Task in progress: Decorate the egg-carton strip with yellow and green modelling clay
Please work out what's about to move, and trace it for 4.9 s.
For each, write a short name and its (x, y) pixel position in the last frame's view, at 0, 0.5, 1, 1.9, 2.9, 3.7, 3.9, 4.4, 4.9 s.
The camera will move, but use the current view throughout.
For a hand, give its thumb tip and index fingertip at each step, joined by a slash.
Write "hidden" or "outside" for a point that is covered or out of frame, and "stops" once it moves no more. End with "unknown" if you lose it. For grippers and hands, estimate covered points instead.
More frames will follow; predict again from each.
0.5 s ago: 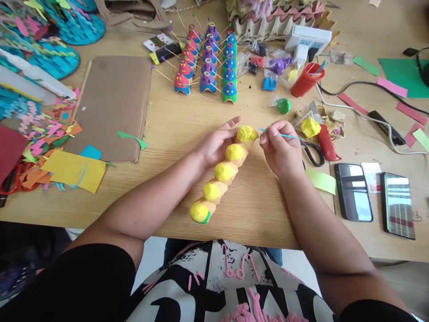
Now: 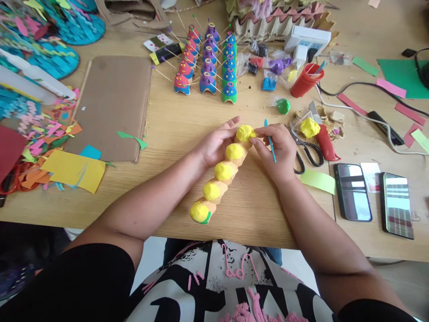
blue sculpting tool: (271, 141) (270, 142) (272, 143) (269, 144) (276, 133) (275, 136) (271, 136) (284, 131) (289, 130)
left hand: (239, 127)/(240, 113) (236, 121)/(237, 114) (235, 119)/(236, 113) (239, 123)/(238, 114) (241, 126)/(239, 116) (242, 125)/(240, 118) (243, 125)/(240, 119) (245, 126)/(242, 117) (248, 129)/(243, 117)
right hand: (250, 137)/(252, 134) (252, 138)/(255, 139) (255, 136)/(256, 139) (257, 133)/(261, 145) (277, 121)/(275, 130) (263, 129)/(267, 137) (258, 129)/(264, 137) (273, 119)/(277, 128) (273, 118)/(282, 127)

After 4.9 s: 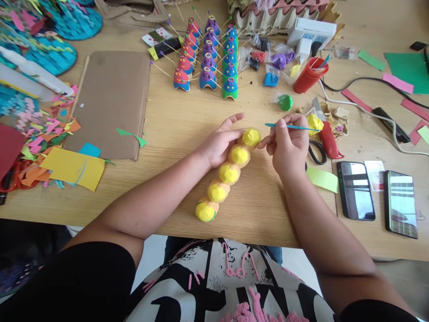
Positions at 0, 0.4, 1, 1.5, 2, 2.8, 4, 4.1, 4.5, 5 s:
egg-carton strip with yellow clay: (229, 174) (230, 176) (224, 171) (220, 171) (217, 172) stops
blue sculpting tool: (292, 127) (290, 128) (286, 127) (277, 131) stops
left hand: (249, 126)/(244, 113) (251, 131)/(247, 114) (243, 122)/(240, 110) (242, 124)/(242, 110) (243, 123)/(244, 113) (241, 121)/(242, 113) (241, 120)/(243, 114) (241, 119)/(243, 115) (244, 126)/(245, 116) (243, 125)/(245, 116)
right hand: (275, 114)/(284, 123) (271, 116)/(281, 126) (276, 117)/(279, 128) (265, 128)/(268, 133) (259, 131)/(264, 134) (259, 131)/(263, 136) (259, 132)/(265, 138) (263, 132)/(267, 137) (260, 131)/(265, 134) (259, 133)/(264, 135)

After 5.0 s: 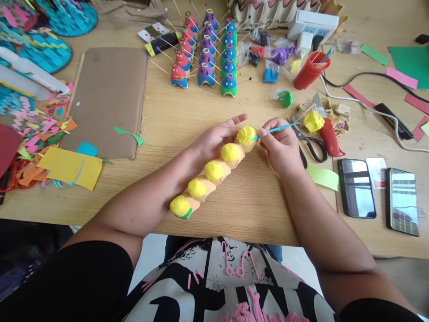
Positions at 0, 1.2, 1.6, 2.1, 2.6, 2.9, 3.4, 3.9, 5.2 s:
egg-carton strip with yellow clay: (215, 172) (214, 171) (215, 172) (216, 173) (216, 172) (218, 171) (214, 171) (216, 172) (231, 174)
right hand: (258, 130)/(263, 133) (266, 124)/(272, 132) (261, 128)/(267, 134) (258, 130)/(264, 134) (258, 132)/(265, 139) (252, 135)/(263, 138) (257, 131)/(262, 135) stops

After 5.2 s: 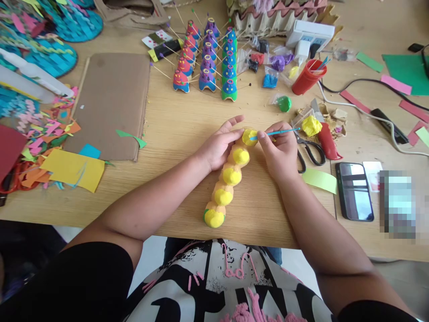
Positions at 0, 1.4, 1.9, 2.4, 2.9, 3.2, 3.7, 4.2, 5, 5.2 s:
right hand: (257, 133)/(265, 136) (262, 128)/(273, 138) (258, 131)/(268, 140) (259, 130)/(270, 140) (256, 131)/(268, 140) (261, 130)/(271, 139) (258, 129)/(271, 139) (264, 126)/(274, 137) stops

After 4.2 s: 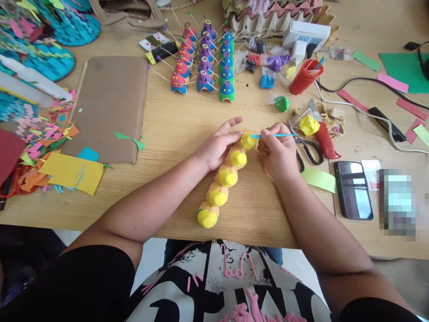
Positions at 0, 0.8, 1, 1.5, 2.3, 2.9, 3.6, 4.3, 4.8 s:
egg-carton strip with yellow clay: (227, 178) (227, 179) (227, 179) (229, 177) (230, 176) (230, 173) (233, 177) (234, 178) (235, 179)
right hand: (262, 126)/(272, 137) (262, 126)/(273, 137) (261, 126)/(272, 136) (265, 122)/(274, 135) (269, 122)/(277, 133) (257, 132)/(265, 139) (259, 128)/(264, 138) (252, 128)/(261, 135) (250, 128)/(260, 136)

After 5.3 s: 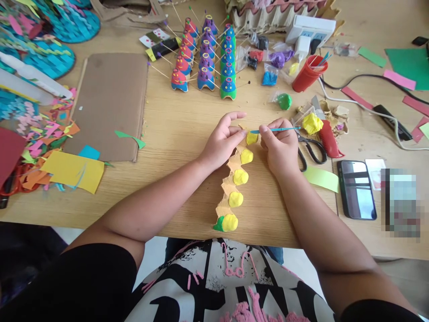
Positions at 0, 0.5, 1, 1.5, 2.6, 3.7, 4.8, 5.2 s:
right hand: (260, 123)/(268, 131) (254, 127)/(263, 135) (252, 127)/(262, 138) (251, 129)/(262, 138) (261, 124)/(268, 134) stops

